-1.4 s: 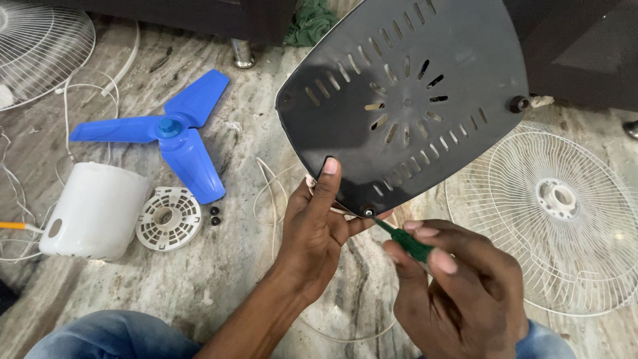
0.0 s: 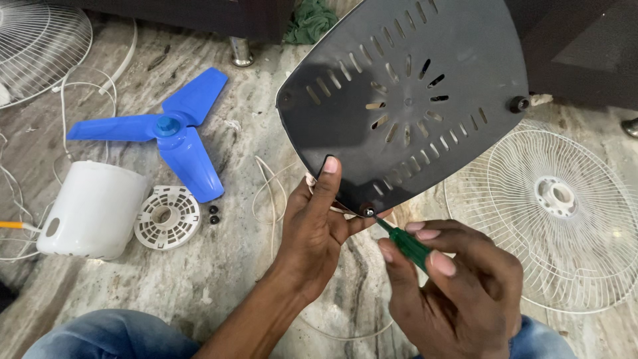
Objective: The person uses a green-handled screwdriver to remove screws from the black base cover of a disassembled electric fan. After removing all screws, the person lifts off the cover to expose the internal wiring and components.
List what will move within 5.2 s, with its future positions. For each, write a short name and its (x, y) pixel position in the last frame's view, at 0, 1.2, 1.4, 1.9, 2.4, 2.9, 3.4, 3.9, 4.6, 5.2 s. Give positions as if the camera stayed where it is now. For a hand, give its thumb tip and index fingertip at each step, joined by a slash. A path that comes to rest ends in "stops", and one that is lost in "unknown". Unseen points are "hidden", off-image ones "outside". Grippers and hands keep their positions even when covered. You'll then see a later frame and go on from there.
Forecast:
green-handled screwdriver: (407, 243) (435, 243) (428, 248) (418, 242) (409, 243) (412, 237) (416, 239) (419, 241) (416, 241) (426, 242)
right hand: (388, 250)/(433, 245) (409, 240)/(497, 210) (396, 237)/(473, 214) (393, 237)/(460, 222) (388, 254)/(429, 238) (394, 251)/(437, 232) (409, 246)/(462, 227) (417, 249)/(464, 228) (402, 247)/(448, 242) (415, 252)/(474, 231)

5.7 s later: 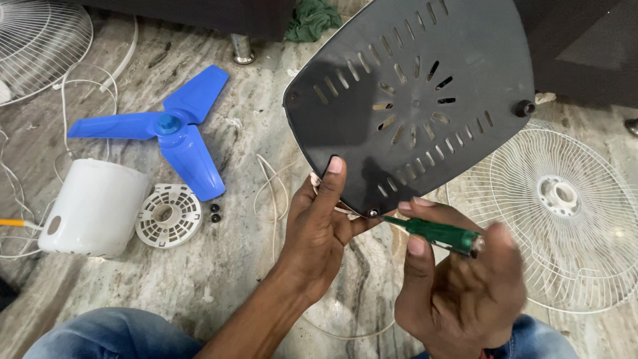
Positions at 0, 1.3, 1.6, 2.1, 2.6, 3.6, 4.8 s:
green-handled screwdriver: (435, 232) (403, 246) (401, 242) (398, 244) (404, 243) (441, 232) (445, 214)
white fan stand with black base cover: (415, 103) (414, 99) (415, 100) (418, 103) (416, 102) (426, 117) (389, 176)
black rubber foot with screw: (373, 212) (373, 209) (374, 210) (374, 210) (375, 212) (405, 203) (419, 193)
black rubber foot with screw: (525, 108) (525, 104) (525, 105) (526, 112) (526, 111) (521, 137) hidden
left hand: (332, 165)/(357, 166) (331, 161)/(356, 169) (330, 162)/(356, 167) (334, 162)/(361, 160) (330, 163)/(357, 162) (342, 167)/(364, 166) (353, 209)/(343, 201)
right hand: (411, 241)/(494, 223) (358, 230)/(378, 193) (366, 222)/(377, 196) (380, 220)/(374, 203) (375, 220)/(381, 199) (397, 208)/(412, 193) (406, 197)/(419, 182)

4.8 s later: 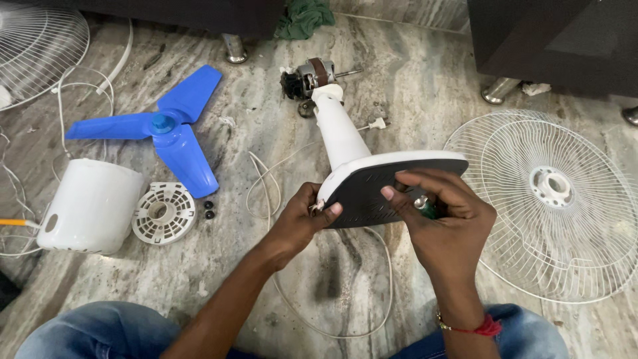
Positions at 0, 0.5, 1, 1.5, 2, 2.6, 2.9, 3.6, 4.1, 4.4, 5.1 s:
green-handled screwdriver: (427, 206) (417, 206) (405, 240) (388, 244) (376, 248) (386, 246) (387, 246) (387, 248) (378, 243) stops
black rubber foot with screw: (401, 185) (394, 191) hidden hidden hidden (346, 240) (350, 242) (349, 246) hidden hidden hidden
left hand: (341, 204)/(332, 195) (343, 224)/(323, 196) (353, 263)/(342, 226) (343, 241)/(348, 227) (341, 242)/(340, 222) (336, 233)/(346, 230) (338, 238)/(348, 234) (333, 234)/(348, 235) (291, 232)/(296, 222) (216, 204)/(212, 198) (194, 227)/(193, 217)
right hand: (389, 190)/(401, 175) (381, 194)/(393, 178) (368, 230)/(372, 217) (355, 236)/(353, 230) (345, 242)/(345, 219) (348, 250)/(349, 232) (352, 250)/(354, 234) (355, 245)/(354, 239) (346, 242)/(347, 230) stops

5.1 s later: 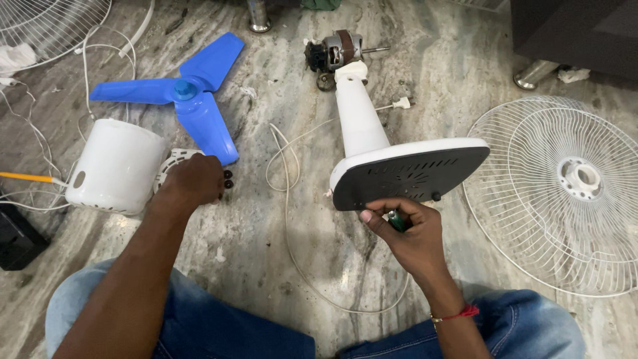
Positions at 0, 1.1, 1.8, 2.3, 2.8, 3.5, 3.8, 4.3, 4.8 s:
green-handled screwdriver: (398, 220) (448, 188) (461, 200) (459, 182) (462, 173) (488, 182) (621, 183) (583, 173) (554, 195)
white fan stand with black base cover: (389, 152) (389, 152) (395, 158) (394, 145) (359, 141) (362, 126) (366, 108) (359, 94) (345, 82)
black rubber foot with screw: (436, 196) hidden (439, 201) hidden hidden (432, 204) (437, 190) (441, 172) (439, 155)
left hand: (213, 196)/(212, 187) (331, 206)/(319, 160) (354, 207)/(343, 198) (323, 158)/(329, 151) (324, 178)/(267, 183) (355, 171)/(363, 163) (356, 161)/(355, 144) (353, 163)/(351, 140) (349, 153)/(336, 131)
right hand: (367, 216)/(370, 207) (438, 192)/(432, 178) (456, 189)/(456, 186) (450, 173)/(436, 189) (450, 164)/(430, 185) (476, 165)/(454, 156) outside/(616, 173) (573, 166)/(586, 148) (537, 185)/(584, 165)

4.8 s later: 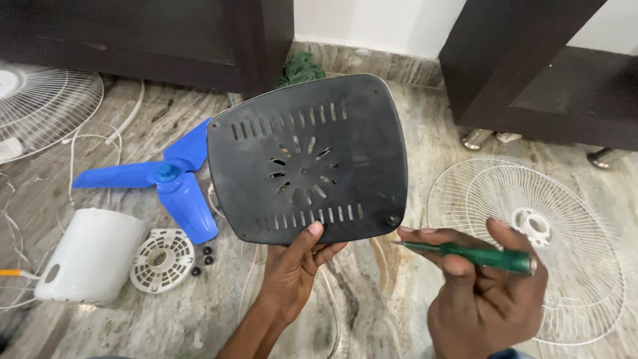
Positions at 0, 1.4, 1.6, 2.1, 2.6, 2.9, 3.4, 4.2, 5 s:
green-handled screwdriver: (473, 254) (452, 280) (445, 280) (447, 277) (461, 267) (455, 272) (457, 274) (459, 273) (462, 270)
white fan stand with black base cover: (306, 167) (315, 167) (315, 167) (318, 169) (325, 174) stops
black rubber foot with screw: (394, 220) (406, 215) (405, 215) (411, 219) (418, 228) (416, 228) stops
left hand: (316, 226)/(305, 205) (328, 226)/(325, 213) (330, 226)/(326, 214) (333, 229)/(323, 212) (334, 230)/(318, 213) stops
right hand: (457, 247)/(490, 227) (429, 264)/(454, 258) (422, 264)/(448, 257) (425, 266)/(461, 254) (479, 272)/(463, 255) (432, 269)/(467, 253) (495, 289)/(455, 250) (434, 270)/(478, 279) (447, 279)/(493, 271)

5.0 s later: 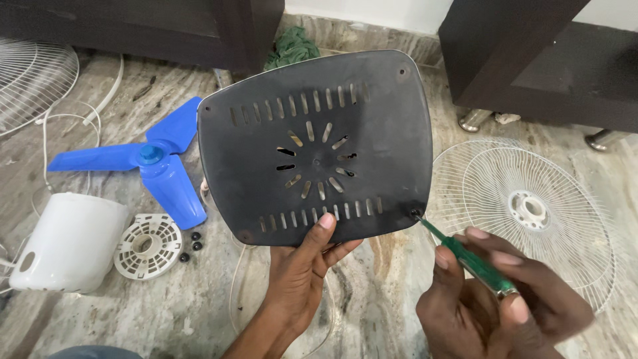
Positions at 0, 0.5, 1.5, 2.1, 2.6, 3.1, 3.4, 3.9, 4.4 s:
green-handled screwdriver: (469, 260) (458, 266) (466, 261) (464, 254) (457, 272) (457, 268) (467, 269) (467, 267) (469, 261)
right hand: (451, 270)/(504, 262) (492, 281)/(463, 240) (446, 262)/(489, 254) (483, 252)/(467, 230) (474, 289)/(472, 258) (491, 292)/(459, 257) (468, 279)/(508, 263) (504, 273)/(471, 240) (510, 281)/(481, 245)

